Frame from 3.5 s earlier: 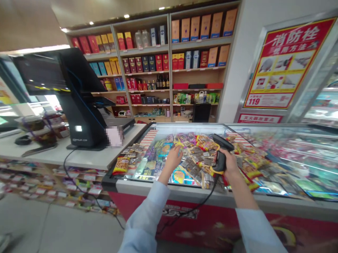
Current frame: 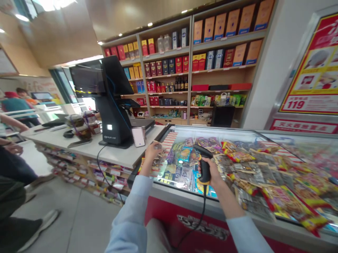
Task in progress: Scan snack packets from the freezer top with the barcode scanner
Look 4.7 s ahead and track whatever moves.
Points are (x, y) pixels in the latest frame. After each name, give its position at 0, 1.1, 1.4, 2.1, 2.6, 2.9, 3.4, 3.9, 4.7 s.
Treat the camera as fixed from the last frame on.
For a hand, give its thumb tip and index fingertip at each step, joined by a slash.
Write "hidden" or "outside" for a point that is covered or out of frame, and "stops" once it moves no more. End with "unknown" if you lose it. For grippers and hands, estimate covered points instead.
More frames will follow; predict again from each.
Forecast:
black and yellow barcode scanner: (204, 162) (185, 164) (187, 163) (256, 162) (276, 172) (274, 171) (271, 171) (275, 171) (260, 174)
clear packet of dark snack: hidden hidden hidden (217, 159) (228, 164) (222, 162) (221, 162) (217, 156) (210, 145)
left hand: (161, 150)/(159, 144) (157, 150)/(156, 148) (156, 149)/(156, 146) (213, 157)/(213, 148) (231, 168)/(231, 157) (228, 170)/(225, 159) (227, 174)/(222, 161) (221, 161)/(218, 155) (214, 153)/(203, 140)
right hand: (201, 158)/(201, 160) (183, 162)/(182, 164) (185, 160)/(185, 163) (251, 158)/(252, 160) (270, 166)/(267, 166) (269, 167)/(265, 166) (266, 167)/(265, 168) (269, 166)/(265, 166) (253, 169)/(253, 174)

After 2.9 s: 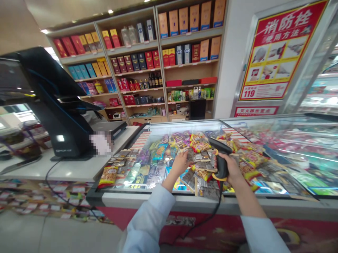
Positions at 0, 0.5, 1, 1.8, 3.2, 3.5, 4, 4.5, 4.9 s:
black and yellow barcode scanner: (221, 157) (220, 158) (222, 157) (209, 162) (203, 162) (172, 160) (146, 171) (144, 173) (144, 173)
clear packet of dark snack: (187, 155) (187, 156) (181, 151) (173, 142) (165, 142) (132, 155) (111, 173) (110, 175) (114, 177)
left hand: (192, 162)/(191, 152) (192, 166)/(188, 154) (186, 155)/(183, 150) (178, 149)/(166, 138) (169, 149)/(161, 137) (136, 157)/(136, 150) (112, 172)/(113, 165) (111, 172)/(106, 167) (113, 174)/(106, 168)
right hand: (217, 154)/(216, 154) (216, 155)/(216, 155) (217, 154)/(216, 154) (204, 160)/(205, 164) (198, 157)/(198, 160) (168, 157)/(169, 160) (143, 168)/(144, 171) (141, 170)/(141, 173) (142, 170)/(142, 174)

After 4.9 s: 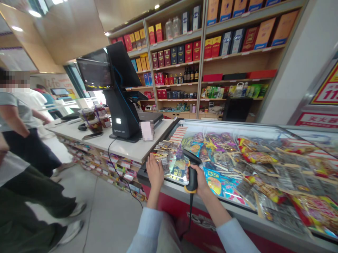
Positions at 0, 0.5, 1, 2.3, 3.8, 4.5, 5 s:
black and yellow barcode scanner: (192, 168) (193, 168) (192, 168) (320, 174) outside (332, 188) (314, 192)
clear packet of dark snack: (160, 163) (161, 164) (164, 164) (169, 171) stops
clear packet of dark snack: hidden hidden hidden (242, 162) (231, 150) (228, 149) (225, 150)
left hand: (159, 160)/(153, 153) (166, 161)/(156, 152) (159, 159)/(154, 152) (226, 151)/(222, 142) (230, 149)/(228, 146) (228, 147)/(232, 145) (226, 147)/(231, 146)
right hand: (190, 164)/(190, 169) (191, 164)/(190, 168) (191, 164)/(190, 169) (315, 169)/(308, 170) outside (324, 182)/(317, 185) (305, 185)/(306, 193)

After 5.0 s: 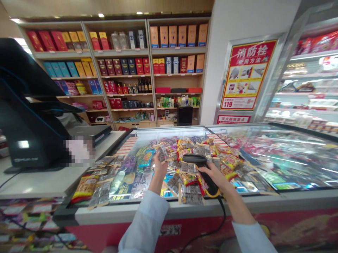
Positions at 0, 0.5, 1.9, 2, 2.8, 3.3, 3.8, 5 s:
black and yellow barcode scanner: (202, 170) (202, 168) (146, 180) (146, 180) (166, 174) (215, 164) (215, 169) (204, 163)
clear packet of dark snack: (161, 154) (161, 155) (106, 178) (107, 177) (122, 169) (114, 180) stops
clear packet of dark snack: hidden hidden hidden hidden hidden (176, 169) (185, 166) (162, 144)
left hand: (160, 151)/(164, 149) (162, 151)/(165, 150) (108, 182)/(106, 173) (109, 181)/(107, 172) (126, 174)/(125, 167) (175, 166)/(175, 159) (187, 167)/(188, 162) (161, 149)/(158, 140)
right hand: (197, 168)/(200, 172) (198, 163)/(199, 167) (144, 176)/(143, 179) (144, 176)/(144, 179) (164, 171)/(164, 173) (211, 161)/(210, 162) (211, 165)/(210, 166) (200, 161)/(201, 165)

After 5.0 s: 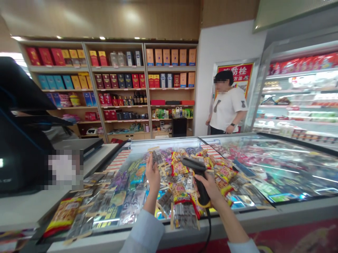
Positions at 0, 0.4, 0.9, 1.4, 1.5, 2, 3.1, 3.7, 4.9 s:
black and yellow barcode scanner: (199, 177) (189, 181) (190, 181) (169, 182) (159, 186) (131, 197) (129, 202) (128, 202) (208, 181)
clear packet of dark snack: (155, 158) (158, 158) (156, 158) (116, 179) (105, 186) (87, 208) (93, 204) (93, 203) (108, 202)
left hand: (155, 163)/(152, 153) (156, 164)/(153, 155) (157, 165)/(154, 155) (117, 183)/(112, 172) (105, 191)/(101, 181) (85, 207)/(81, 200) (93, 205)/(94, 197) (87, 208)/(92, 200) (184, 211)/(184, 184)
right hand: (194, 175)/(195, 180) (184, 182)/(187, 186) (184, 180)/(187, 185) (164, 179)/(165, 184) (155, 182)/(156, 187) (127, 193)/(128, 197) (126, 198)/(126, 203) (125, 198)/(125, 202) (205, 177)/(204, 177)

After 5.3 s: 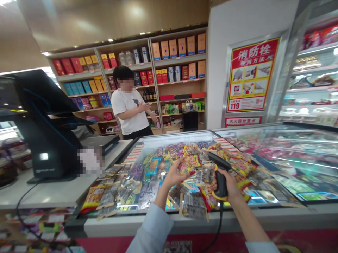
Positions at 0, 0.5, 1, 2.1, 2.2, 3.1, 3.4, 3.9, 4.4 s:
black and yellow barcode scanner: (221, 174) (221, 171) (215, 172) (208, 173) (203, 171) (142, 188) (142, 188) (142, 189) (191, 167)
yellow and red snack packet: (188, 165) (173, 161) (173, 162) (170, 159) (164, 158) (109, 183) (112, 182) stops
left hand: (190, 174)/(187, 160) (167, 160)/(173, 158) (175, 161)/(171, 160) (174, 161)/(165, 161) (168, 161)/(159, 160) (114, 185)/(114, 179) (113, 186)/(112, 179) (113, 185)/(108, 180) (157, 172)/(150, 162)
right hand: (217, 169)/(216, 173) (217, 168)/(215, 169) (211, 168)/(210, 171) (204, 168)/(204, 173) (198, 166)/(198, 172) (141, 184)/(139, 188) (141, 184)/(140, 187) (141, 184)/(141, 186) (188, 163)/(188, 166)

